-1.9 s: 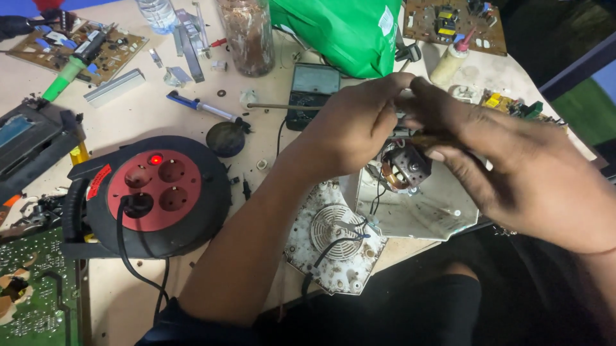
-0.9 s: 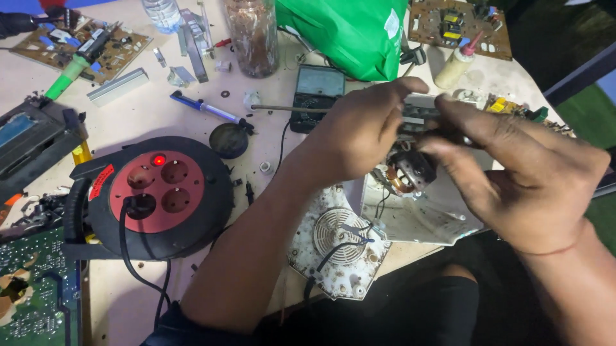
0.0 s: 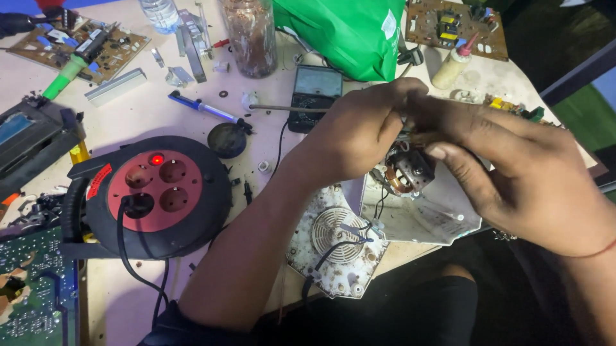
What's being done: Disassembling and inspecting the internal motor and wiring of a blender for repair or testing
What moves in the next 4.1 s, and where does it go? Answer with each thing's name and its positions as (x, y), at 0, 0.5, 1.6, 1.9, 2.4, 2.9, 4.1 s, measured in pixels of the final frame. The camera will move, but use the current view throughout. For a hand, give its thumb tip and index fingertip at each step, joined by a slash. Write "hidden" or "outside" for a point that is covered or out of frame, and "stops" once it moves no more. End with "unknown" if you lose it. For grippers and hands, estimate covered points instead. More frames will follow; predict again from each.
black and amber screwdriver: (428, 137) (437, 129) (432, 139) (424, 138) (436, 131) (427, 140) outside
left hand: (396, 112)/(422, 107) (396, 111)/(422, 94) (399, 112)/(431, 99) (395, 113)/(421, 95) stops
right hand: (436, 154)/(419, 111) (435, 144)/(441, 88) (437, 158)/(431, 112) (431, 155)/(426, 112) (429, 153)/(438, 98) (420, 154)/(428, 125) outside

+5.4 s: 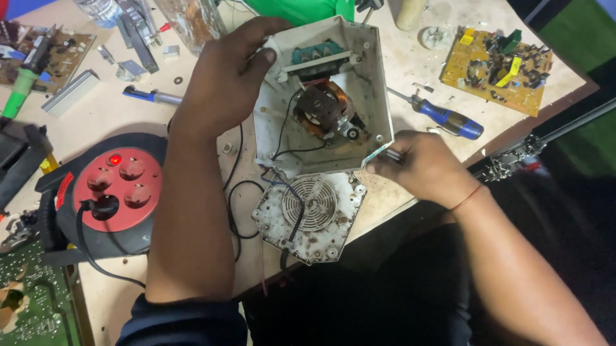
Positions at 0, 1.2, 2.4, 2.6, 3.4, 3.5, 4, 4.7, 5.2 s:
white blender housing with motor: (322, 98) (317, 92) (324, 93) (324, 92) (325, 94) (326, 93) (329, 99) (329, 110) (329, 107)
black and amber screwdriver: (393, 156) (365, 167) (390, 158) (396, 152) (379, 165) (378, 165) (476, 102) (385, 35) (401, 27)
small white washer: hidden hidden hidden hidden hidden hidden (440, 98) (334, 56) (313, 60)
left hand: (268, 52)/(283, 26) (255, 45)/(273, 22) (262, 44)/(282, 19) (266, 45)/(282, 20) (274, 40)/(287, 18) (275, 40)/(287, 18) (286, 48)/(294, 14) (317, 75)/(307, 60) (309, 63)/(311, 57)
right hand: (370, 168)/(374, 160) (353, 169)/(370, 169) (370, 160)/(376, 155) (372, 154)/(386, 154) (361, 167)/(364, 153) (360, 167)/(365, 154) (448, 96)/(446, 97) (340, 45)/(353, 66) (355, 41)/(340, 39)

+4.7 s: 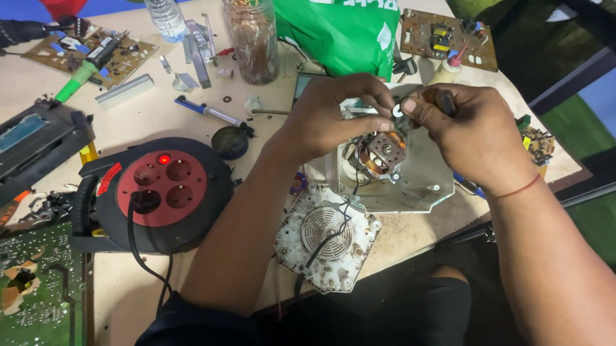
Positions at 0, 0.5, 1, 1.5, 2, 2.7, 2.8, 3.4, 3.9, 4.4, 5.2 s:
black and amber screwdriver: (447, 103) (465, 101) (464, 107) (447, 116) (447, 123) (441, 128) (439, 128) (450, 127) (439, 168) (422, 169) (437, 179)
small white washer: (398, 111) (389, 111) (394, 122) (393, 115) (394, 114) (391, 121) (391, 120) (394, 138) hidden hidden (405, 182)
left hand: (392, 124)/(387, 111) (384, 113)/(389, 109) (390, 126)/(385, 120) (390, 127)/(385, 120) (388, 123)/(383, 116) (382, 115)/(386, 106) (382, 115)/(387, 103) (394, 128)/(393, 93) (386, 131)/(394, 107) (382, 131)/(392, 108) (397, 140)/(416, 114)
right hand: (407, 103)/(413, 121) (423, 103)/(410, 99) (413, 109)/(413, 104) (397, 115)/(404, 111) (395, 123)/(404, 108) (396, 122)/(401, 111) (394, 124)/(398, 113) (398, 148)/(404, 134) (422, 181)/(417, 176) (415, 181)/(417, 169) (414, 187)/(416, 173)

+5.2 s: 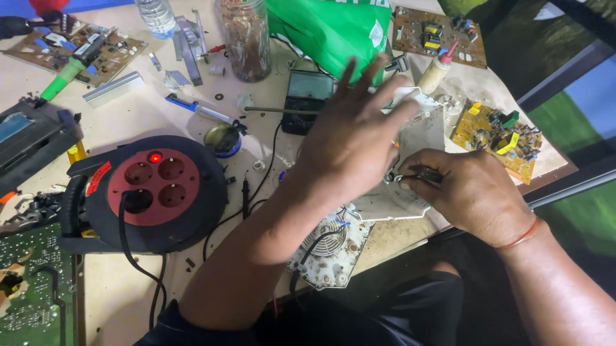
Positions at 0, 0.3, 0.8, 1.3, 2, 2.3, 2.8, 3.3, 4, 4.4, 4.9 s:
white blender housing with motor: (397, 157) (387, 152) (386, 155) (390, 157) (390, 157) (392, 159) (393, 157) (386, 152) (383, 145) stops
left hand: (390, 136)/(409, 110) (389, 157)/(406, 151) (398, 157)/(414, 139) (404, 153)/(430, 127) (411, 164)/(450, 108) (411, 161)/(450, 114) (404, 158)/(443, 117) (400, 161)/(414, 154) (388, 161)/(384, 162) (392, 164)/(391, 158) (396, 169)/(399, 154)
right hand: (407, 182)/(408, 169) (411, 183)/(409, 169) (407, 186)/(405, 168) (414, 190)/(424, 164) (411, 191)/(415, 129) (408, 190)/(418, 137) (411, 182)/(426, 155) (408, 176)/(416, 149) (414, 171)/(409, 135) (415, 166)/(415, 150) (416, 170)/(423, 166)

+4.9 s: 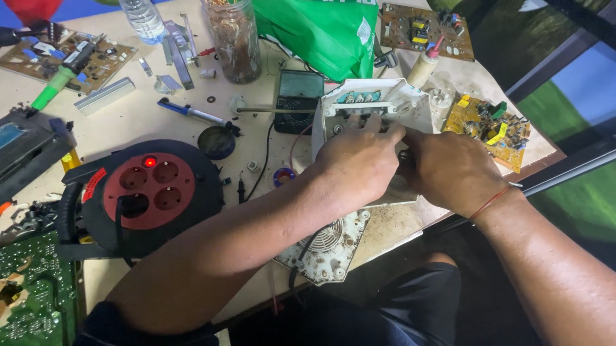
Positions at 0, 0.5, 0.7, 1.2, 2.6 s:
black and amber screwdriver: hidden (439, 150) (541, 65) (479, 117) (444, 140)
left hand: (387, 163)/(390, 148) (380, 166)/(376, 169) (372, 161)/(365, 166) (368, 159)/(366, 167) (374, 153)/(377, 164)
right hand: (407, 163)/(413, 159) (414, 153)/(405, 125) (518, 103)/(534, 47) (464, 114)/(488, 103) (436, 145)/(450, 106)

